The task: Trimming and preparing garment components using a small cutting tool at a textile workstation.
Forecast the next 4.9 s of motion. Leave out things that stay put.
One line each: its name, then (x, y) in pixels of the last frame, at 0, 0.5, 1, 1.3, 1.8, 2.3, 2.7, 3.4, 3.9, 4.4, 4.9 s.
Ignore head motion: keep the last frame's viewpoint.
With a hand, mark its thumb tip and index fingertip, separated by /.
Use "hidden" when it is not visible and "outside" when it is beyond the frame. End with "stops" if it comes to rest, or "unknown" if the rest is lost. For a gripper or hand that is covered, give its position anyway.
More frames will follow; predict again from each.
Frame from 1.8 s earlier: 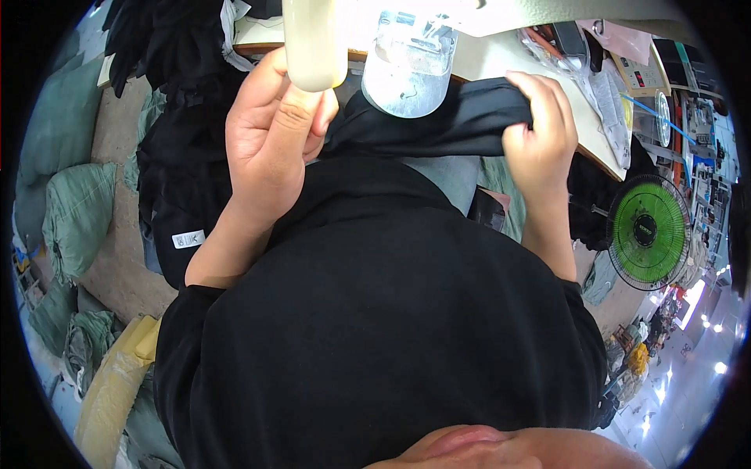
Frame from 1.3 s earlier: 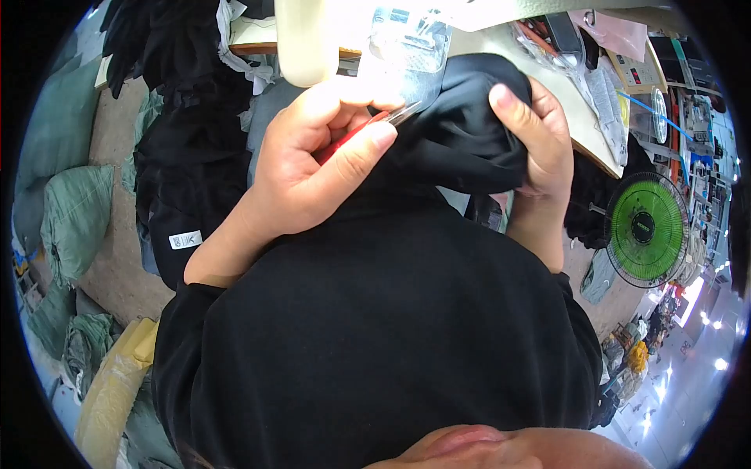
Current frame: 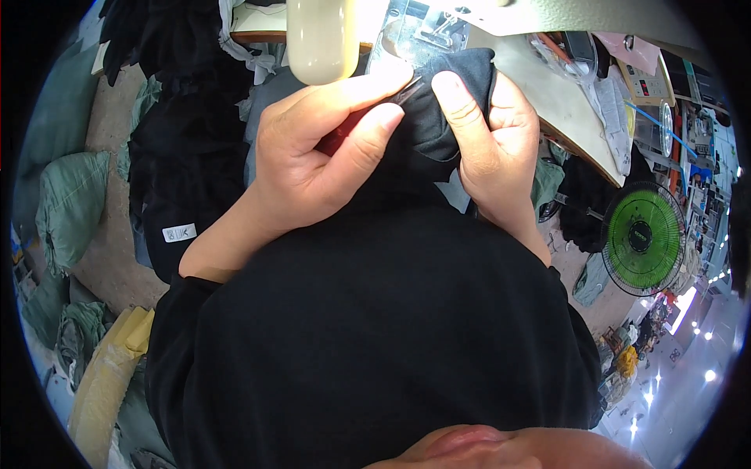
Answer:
black garment: (425, 127) (424, 126) (423, 121) (425, 126) (423, 121) (423, 122) (425, 123) (423, 122) (424, 123) (429, 130) (437, 139)
red thread snips: (361, 116) (359, 116) (352, 103) (360, 117) (350, 108) (345, 110) (355, 118) (374, 87) (360, 117) (357, 121) (407, 131)
left hand: (392, 125)/(401, 81) (386, 117)/(397, 78) (328, 83)/(377, 60) (385, 116)/(402, 71) (378, 113)/(382, 69) (377, 111)/(384, 70) (387, 120)/(398, 75) (343, 95)/(380, 69) (377, 118)/(393, 77) (387, 121)/(395, 79) (386, 122)/(402, 109)

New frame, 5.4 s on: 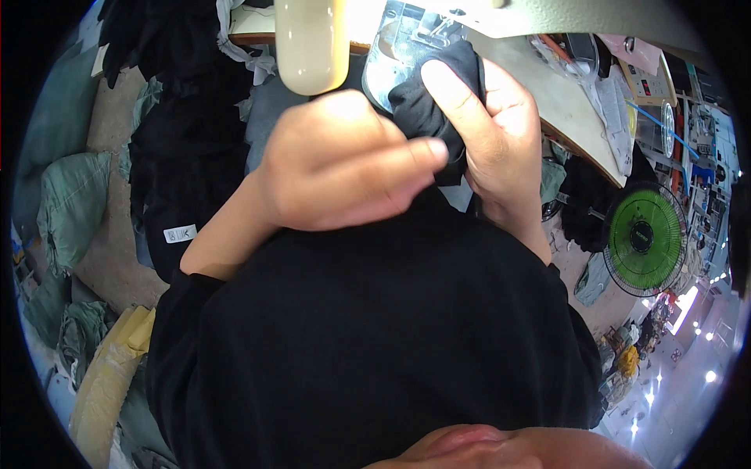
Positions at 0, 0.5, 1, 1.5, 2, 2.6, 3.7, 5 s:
black garment: (425, 115) (421, 126) (420, 122) (424, 128) (425, 132) (424, 139) (423, 137) (426, 132)
red thread snips: (380, 127) (357, 120) (292, 113) (362, 117) (353, 125) (360, 132) (392, 116) (367, 129)
left hand: (402, 169)/(429, 152) (379, 115)/(392, 74) (331, 79)/(345, 53) (392, 116)/(388, 78) (383, 126)/(384, 81) (382, 134)/(393, 93) (372, 126)/(391, 107) (398, 134)/(409, 86)
right hand: (430, 73)/(412, 67) (427, 77)/(412, 72) (437, 71)/(421, 66) (432, 75)/(419, 65) (436, 81)/(421, 75) (428, 85)/(415, 75) (422, 91)/(414, 90) (433, 98)/(423, 71)

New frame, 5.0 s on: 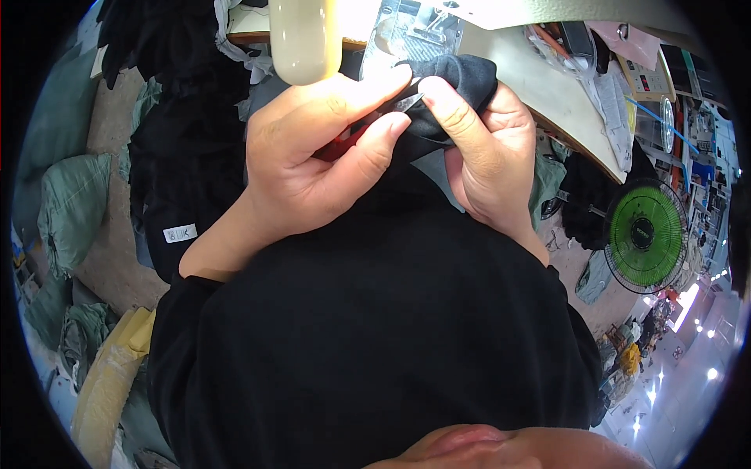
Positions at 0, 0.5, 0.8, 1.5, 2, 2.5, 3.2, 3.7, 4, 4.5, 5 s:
black garment: (425, 127) (420, 128) (419, 125) (416, 126) (416, 127) (415, 127) (414, 129) stops
red thread snips: (366, 123) (361, 111) (384, 91) (357, 111) (359, 109) (357, 113) (356, 110) (354, 111) (385, 85) (360, 105) (363, 106)
left hand: (397, 128)/(407, 80) (389, 117)/(391, 74) (385, 117)/(393, 79) (384, 114)/(388, 77) (374, 110)/(391, 65) (379, 115)/(390, 73) (383, 114)/(391, 75) (384, 117)/(387, 75) (370, 111)/(386, 73) (386, 112)/(383, 64) (376, 117)/(382, 72)
right hand: (432, 92)/(421, 66) (425, 93)/(416, 67) (429, 91)/(421, 64) (424, 96)/(416, 68) (427, 94)/(421, 69) (425, 98)/(420, 69) (424, 97)/(417, 73) (421, 99)/(415, 74) (417, 102)/(411, 85) (410, 103)/(408, 83) (420, 101)/(414, 79)

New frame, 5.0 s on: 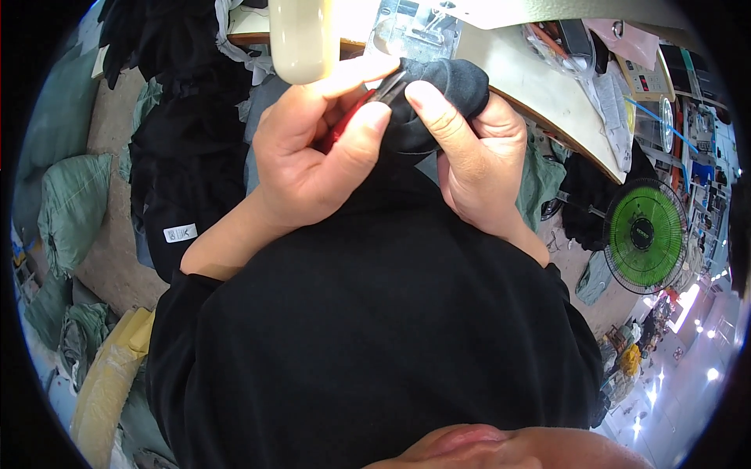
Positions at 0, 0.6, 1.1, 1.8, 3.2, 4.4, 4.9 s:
black garment: (408, 129) (404, 124) (418, 186) (420, 118) (407, 120) stops
red thread snips: (361, 106) (344, 129) (329, 151) (360, 127) (359, 118) (351, 113) (356, 123)
left hand: (374, 116)/(380, 72) (324, 73)/(336, 49) (381, 153)/(385, 148) (384, 125)/(397, 76) (379, 121)/(401, 84) (381, 118)/(391, 71) (381, 127)/(395, 78)
right hand: (418, 100)/(412, 79) (422, 101)/(413, 84) (436, 207)/(431, 176) (432, 108)/(430, 90) (421, 113)/(426, 92) (416, 127)/(421, 104) (420, 125)/(421, 103)

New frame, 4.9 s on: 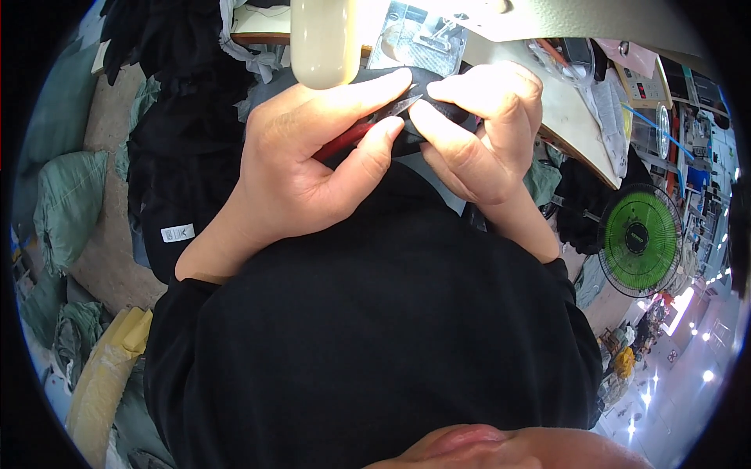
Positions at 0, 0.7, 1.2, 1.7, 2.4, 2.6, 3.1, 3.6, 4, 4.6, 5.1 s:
black garment: (407, 131) (408, 134) (399, 125) (404, 137) (384, 118) (392, 123) (402, 133) (401, 127) (404, 130) (395, 125) (401, 130)
red thread snips: (361, 128) (360, 127) (347, 115) (354, 127) (339, 112) (335, 107) (389, 105) (347, 116) (354, 126) (392, 98) (352, 124)
left hand: (385, 133)/(401, 85) (388, 128)/(399, 84) (374, 114)/(389, 74) (388, 126)/(400, 84) (345, 96)/(358, 60) (366, 111)/(363, 68) (381, 120)/(393, 88) (369, 121)/(374, 79) (377, 132)/(397, 90) (364, 116)/(386, 99) (375, 127)/(390, 93)
right hand: (423, 131)/(426, 110) (415, 131)/(419, 107) (412, 129)/(415, 107) (414, 127)/(416, 109) (425, 131)/(410, 103) (415, 130)/(417, 112) (417, 134)/(419, 115) stops

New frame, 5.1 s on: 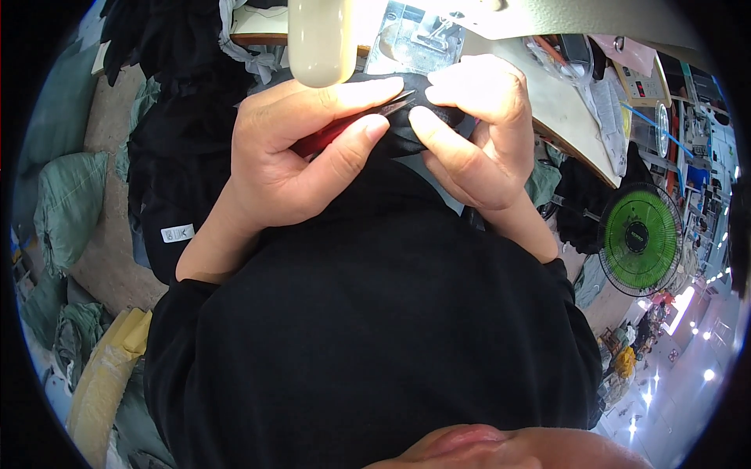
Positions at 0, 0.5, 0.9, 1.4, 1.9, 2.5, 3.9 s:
red thread snips: (350, 123) (351, 126) (353, 122) (317, 121) (333, 123) (352, 126) hidden
left hand: (373, 126)/(387, 92) (376, 125)/(390, 93) (374, 119)/(389, 86) (364, 113)/(384, 80) (381, 124)/(408, 89) (371, 127)/(392, 86) (378, 128)/(407, 93)
right hand: (430, 128)/(412, 116) (424, 123)/(407, 115) (417, 135)/(420, 117) (430, 134)/(417, 119) stops

